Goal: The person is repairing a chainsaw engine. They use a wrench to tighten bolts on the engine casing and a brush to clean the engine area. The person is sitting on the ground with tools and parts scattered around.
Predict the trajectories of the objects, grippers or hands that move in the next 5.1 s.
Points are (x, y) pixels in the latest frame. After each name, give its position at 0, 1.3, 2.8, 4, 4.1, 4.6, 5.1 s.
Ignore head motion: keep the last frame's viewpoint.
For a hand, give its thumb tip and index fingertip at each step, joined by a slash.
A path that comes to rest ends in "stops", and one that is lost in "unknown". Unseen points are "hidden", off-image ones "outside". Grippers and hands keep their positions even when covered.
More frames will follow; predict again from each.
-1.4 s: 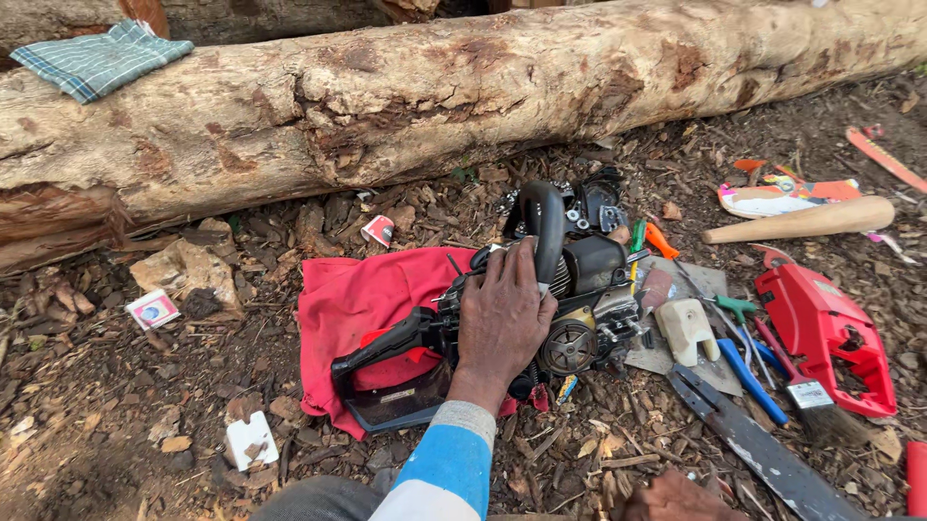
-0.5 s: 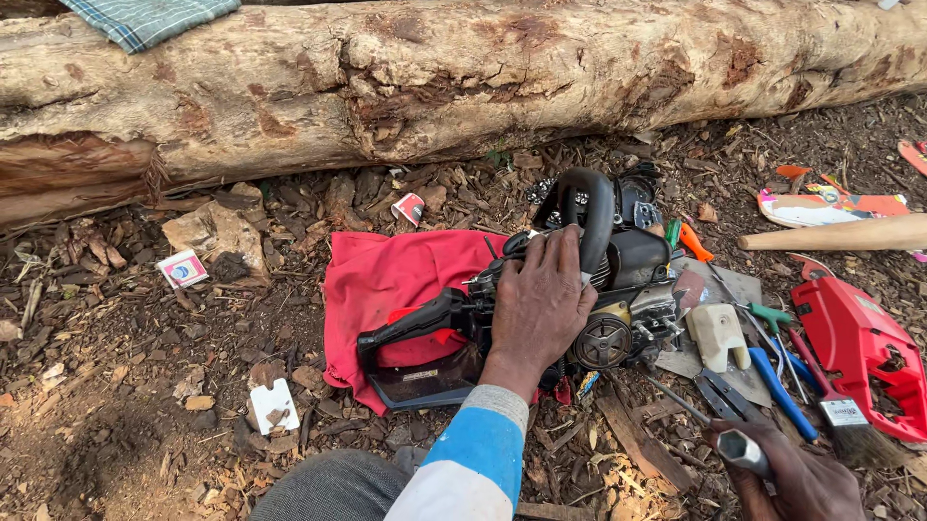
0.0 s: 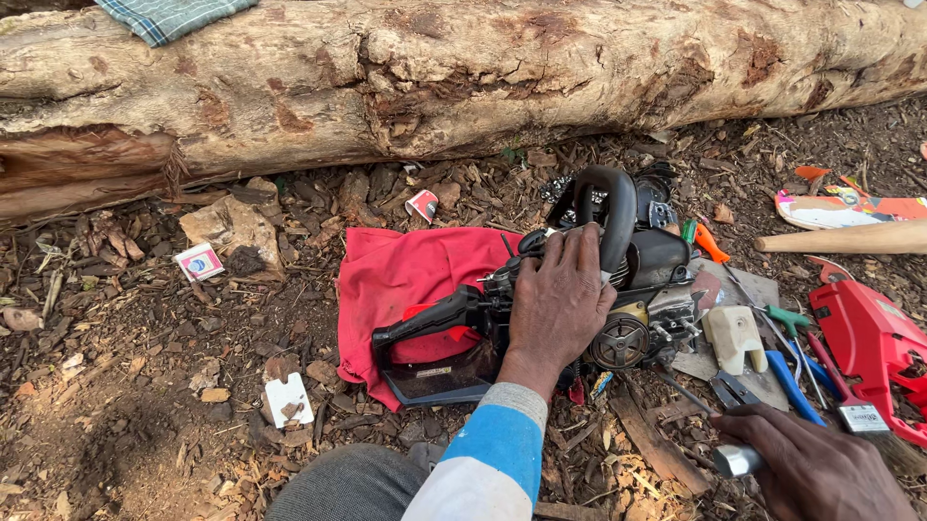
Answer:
metal T-shaped socket wrench: (720, 431) (733, 429) (776, 459) (730, 435) (728, 435) (742, 422) (752, 440)
left hand: (602, 279)/(587, 226) (607, 282)/(590, 225) (612, 284)/(592, 223) (621, 283)/(597, 221) stops
right hand: (759, 458)/(722, 424) (766, 460)/(729, 404) (803, 475)/(750, 413) (775, 472)/(720, 407) (772, 470)/(719, 408) (751, 442)/(727, 400) (736, 442)/(729, 415)

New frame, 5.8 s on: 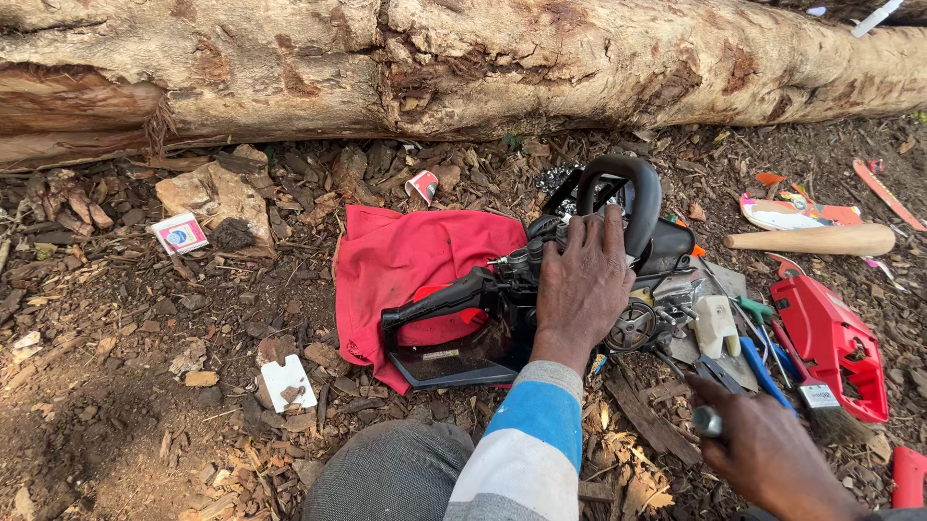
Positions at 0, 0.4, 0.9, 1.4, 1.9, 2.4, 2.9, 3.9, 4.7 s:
metal T-shaped socket wrench: (698, 401) (699, 401) (704, 438) (699, 413) (710, 401) (692, 405) (713, 434) (743, 403) (747, 403)
right hand: (721, 446)/(693, 383) (747, 447)/(707, 378) (701, 438)/(698, 414) (694, 429)/(695, 393) (695, 402)/(691, 389) (689, 402)/(685, 388) (708, 408)/(692, 404) (730, 405)/(726, 405) (740, 420)/(729, 380)

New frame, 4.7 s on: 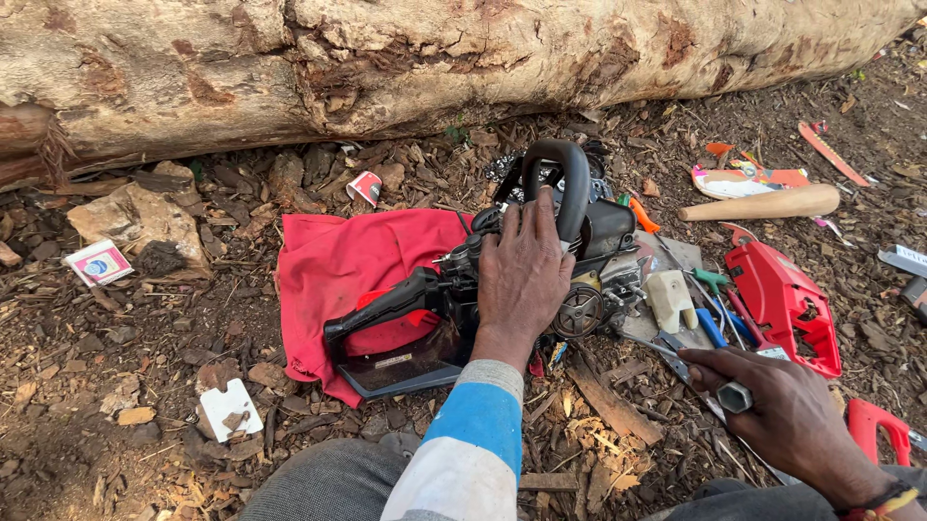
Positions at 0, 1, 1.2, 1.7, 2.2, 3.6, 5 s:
black chainsaw engine body: (498, 289) (501, 308) (505, 322) (497, 322) (498, 321) (507, 286) (505, 291)
metal T-shaped socket wrench: (704, 373) (688, 401) (682, 423) (658, 415) (654, 417) (686, 347) (695, 357)
left hand: (564, 250)/(542, 191) (582, 321)/(583, 253) (586, 371)/(606, 289) (576, 371)/(605, 289) (578, 373)/(603, 290) (527, 257)/(529, 203) (523, 265)/(526, 211)
right hand: (699, 391)/(686, 353) (730, 431)/(670, 370) (693, 436)/(656, 385) (695, 440)/(640, 382) (686, 445)/(631, 384) (677, 352)/(678, 357) (683, 359)/(703, 377)

